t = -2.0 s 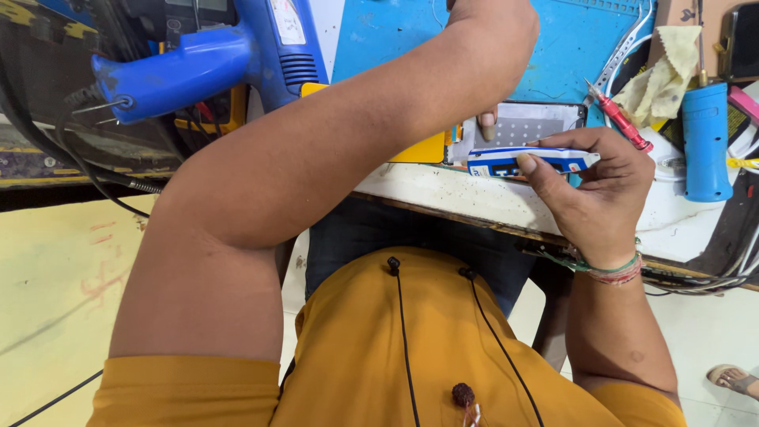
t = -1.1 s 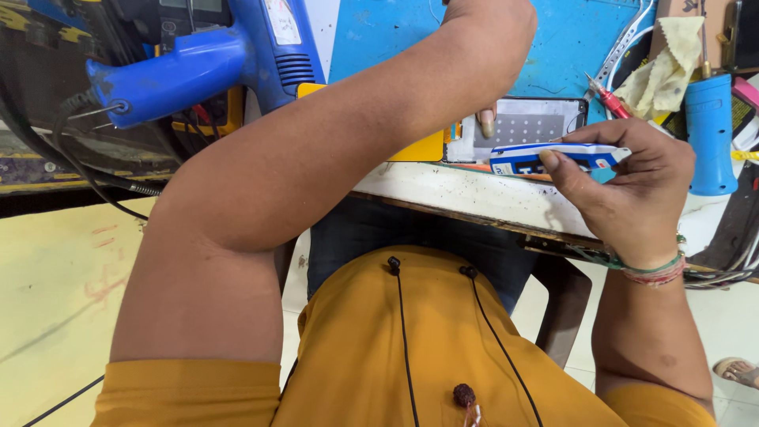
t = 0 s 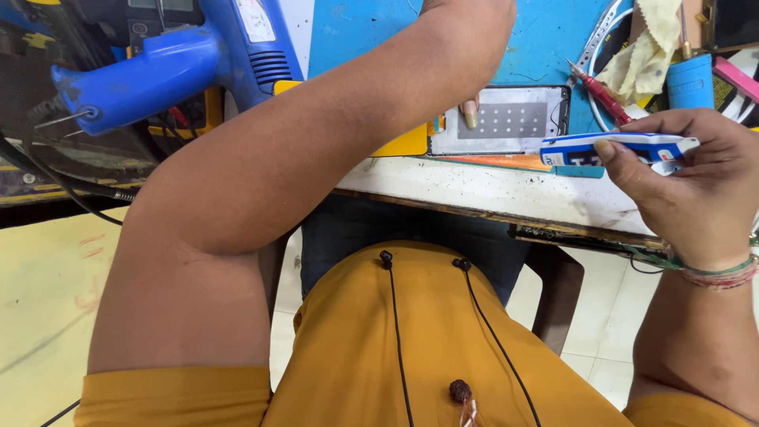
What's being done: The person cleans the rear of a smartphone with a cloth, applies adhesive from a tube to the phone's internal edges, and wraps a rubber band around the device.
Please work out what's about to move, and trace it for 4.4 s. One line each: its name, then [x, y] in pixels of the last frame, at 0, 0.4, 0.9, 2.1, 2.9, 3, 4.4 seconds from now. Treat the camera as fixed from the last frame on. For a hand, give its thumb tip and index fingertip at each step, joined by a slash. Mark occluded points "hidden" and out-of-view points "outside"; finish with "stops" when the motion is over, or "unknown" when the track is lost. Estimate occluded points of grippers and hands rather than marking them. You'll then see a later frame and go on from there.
blue and white T-7000 glue tube: [614, 149] [644, 153] [683, 132] [680, 148] [685, 160] [692, 164] [462, 128]
smartphone body: [499, 121] [498, 123] [500, 117] [522, 138] [522, 138] [522, 138] [464, 129]
replacement phone screen with printed film: [394, 140] [394, 140] [394, 140] [417, 122] [664, 96] [687, 88] [469, 113]
left hand: [464, 72]/[464, 76] [462, 72]/[463, 75] [456, 73]/[465, 60] [391, 162]/[431, 52] [599, 104]/[699, 13] [622, 103]/outside [412, 173]/[388, 116]
right hand: [603, 143]/[628, 140] [635, 143]/[660, 144] [684, 135]/[697, 127] [715, 168]/[692, 155] [723, 184]/[710, 165] [729, 187]/[706, 172] [467, 131]/[487, 125]

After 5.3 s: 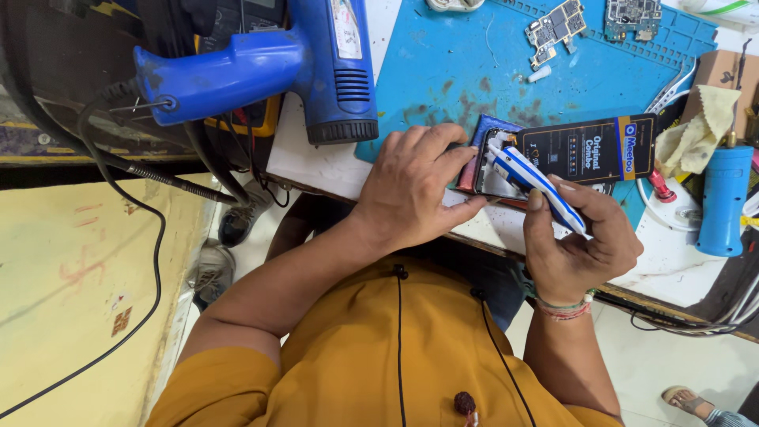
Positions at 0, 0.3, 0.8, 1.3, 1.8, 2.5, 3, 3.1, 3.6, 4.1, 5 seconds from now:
blue and white T-7000 glue tube: [537, 189] [537, 202] [535, 218] [564, 214] [418, 220] [433, 156] [469, 158] [470, 156] [469, 156] [474, 160] [485, 160]
smartphone body: [541, 178] [542, 180] [539, 186] [541, 191] [545, 197] stops
small translucent glue cap: [540, 74] [540, 74] [540, 74] [540, 74] [540, 74] [540, 94] [540, 113] [534, 116] [532, 121] [538, 134] [549, 137]
left hand: [479, 206]/[471, 152] [478, 208]/[471, 153] [477, 207]/[471, 155] [472, 218]/[467, 162] [419, 188]/[441, 156] [453, 180]/[457, 121] [497, 189]/[496, 110] [498, 188]/[496, 110] [490, 184]/[494, 105] [485, 185]/[498, 115] [487, 183]/[507, 118]
right hand: [541, 189]/[563, 192] [541, 201]/[564, 200] [541, 221]/[561, 218] [567, 227]/[594, 222] [448, 280]/[481, 247] [591, 71]/[582, 62] [581, 128]/[570, 122] [573, 130]/[565, 124] [564, 133]/[562, 127] [570, 145]/[570, 153] [589, 145]/[585, 154]

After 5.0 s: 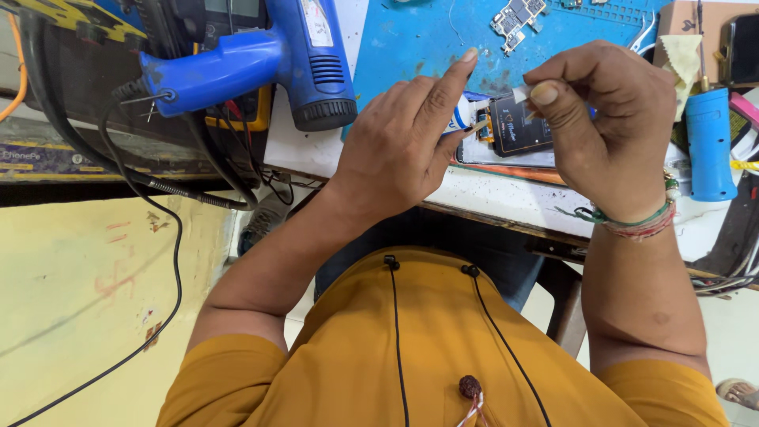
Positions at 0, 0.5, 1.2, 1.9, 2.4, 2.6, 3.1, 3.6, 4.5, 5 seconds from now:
blue and white T-7000 glue tube: [458, 116] [457, 116] [463, 115] [432, 81] [412, 60] stops
pale yellow cloth: [682, 68] [682, 68] [682, 68] [682, 68] [705, 90] [719, 66] [419, 194] [412, 184] [443, 174] [479, 195]
perforated metal tweezers: [643, 33] [643, 33] [643, 33] [643, 33] [643, 33] [643, 33] hidden hidden [494, 193] [505, 209]
left hand: [461, 136]/[460, 58] [459, 135]/[461, 58] [462, 136]/[466, 58] [460, 33]/outside [455, 91]/[452, 102] [478, 149]/[484, 110] [409, 168]/[425, 162] [405, 146]/[428, 146] [430, 144]/[436, 121] [467, 231]/[493, 164]
right hand: [542, 77]/[542, 89] [539, 79]/[539, 89] [526, 96]/[538, 95] [584, 89]/[587, 88] [726, 96]/[724, 94] [667, 113]/[660, 118] [634, 50]/[669, 58] [669, 13]/[670, 14] [503, 200]/[496, 191] [515, 216]/[512, 212]

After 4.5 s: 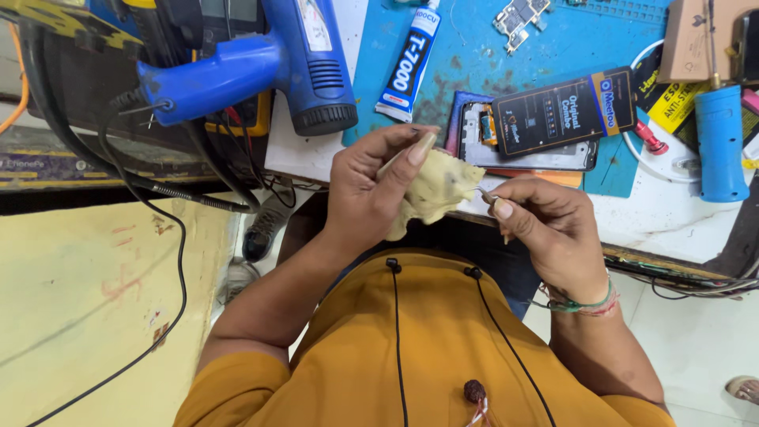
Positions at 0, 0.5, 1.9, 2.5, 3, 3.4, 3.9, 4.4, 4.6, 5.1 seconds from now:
smartphone body: [528, 146] [528, 146] [528, 146] [510, 136] [509, 136] [500, 139] [516, 146] [516, 146] [516, 146] [511, 138]
replacement phone screen with printed film: [563, 111] [563, 111] [563, 111] [563, 111] [563, 111] [563, 111] [563, 111] [546, 124] [546, 125] [522, 136]
pale yellow cloth: [432, 187] [470, 207] [478, 119] [462, 110] [456, 110] [478, 93] [475, 5] stops
perforated metal tweezers: [490, 199] [500, 216] [493, 130] [474, 116] [465, 118] [490, 93] hidden hidden hidden hidden
left hand: [421, 154]/[428, 130] [461, 242]/[485, 173] [476, 220]/[472, 186] [461, 174]/[466, 137] [460, 172]/[464, 137] [459, 174]/[462, 142] [429, 164]/[438, 130] [438, 175]/[398, 114] [433, 172]/[399, 120] [435, 177]/[426, 145]
right hand: [499, 207]/[492, 198] [511, 224]/[507, 219] [511, 139]/[512, 131] [495, 147]/[482, 115] [487, 144]/[473, 121] [508, 98]/[506, 96] [557, 2]/outside [539, 168]/[526, 106] [541, 165]/[526, 108] [508, 170]/[499, 117]

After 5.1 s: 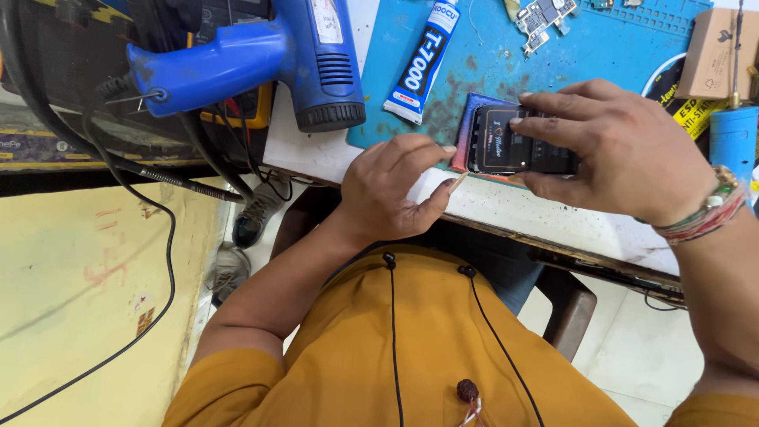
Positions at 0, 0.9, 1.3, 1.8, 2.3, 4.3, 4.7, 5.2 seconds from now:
smartphone body: [531, 146] [529, 148] [533, 149] [547, 151] [551, 159] [462, 192] [477, 168] [506, 205]
replacement phone screen with printed film: [541, 142] [531, 146] [535, 147] [548, 149] [551, 158] [462, 194] [477, 171] [506, 208]
pale yellow cloth: [511, 9] [511, 9] [511, 9] [511, 9] [511, 9] hidden [534, 219] [550, 223]
left hand: [450, 182]/[445, 150] [478, 211]/[483, 148] [477, 206]/[481, 148] [473, 168]/[466, 112] [485, 144]/[500, 134] [462, 163]/[474, 147] [478, 144]/[490, 128] [514, 186]/[526, 175]
right hand: [526, 180]/[522, 123] [516, 183]/[513, 128] [512, 191]/[510, 130] [517, 187]/[520, 128] [626, 202]/[687, 143] unknown

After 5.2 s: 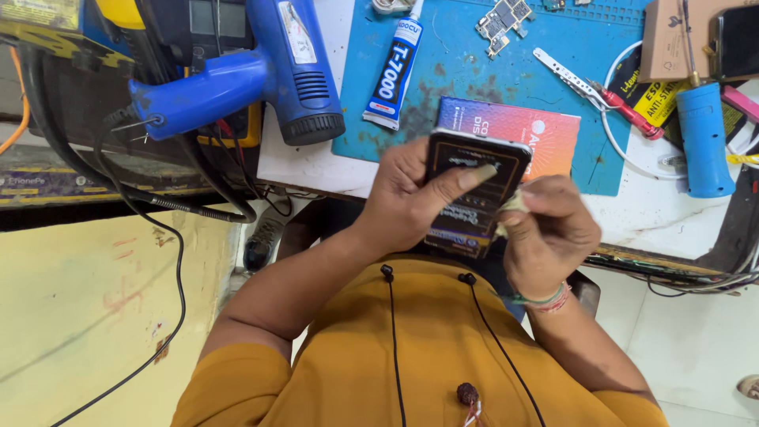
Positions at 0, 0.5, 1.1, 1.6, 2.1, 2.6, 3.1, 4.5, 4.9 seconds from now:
smartphone body: [472, 195] [485, 217] [489, 205] [484, 224] [491, 209] [488, 202] [486, 189] [503, 175] [467, 109]
replacement phone screen with printed film: [472, 197] [485, 221] [487, 212] [482, 227] [482, 215] [486, 208] [486, 194] [503, 175] [467, 109]
pale yellow cloth: [514, 206] [546, 134] [556, 200] [490, 203] [540, 220] [565, 195] [541, 184] [543, 151] [538, 220]
left hand: [475, 175]/[485, 163] [496, 203]/[510, 190] [488, 210]/[501, 191] [497, 235]/[507, 213] [485, 217]/[500, 193] [482, 204]/[494, 190] [490, 183]/[499, 172] [494, 214]/[505, 183] [481, 151]/[484, 127]
right hand: [503, 209]/[520, 201] [582, 127]/[593, 136] [565, 212]/[567, 184] [517, 192]/[523, 177] [526, 209]/[547, 196] [570, 180]/[571, 175] [538, 178]/[535, 173] [542, 138]/[546, 127] [546, 211]/[548, 202]

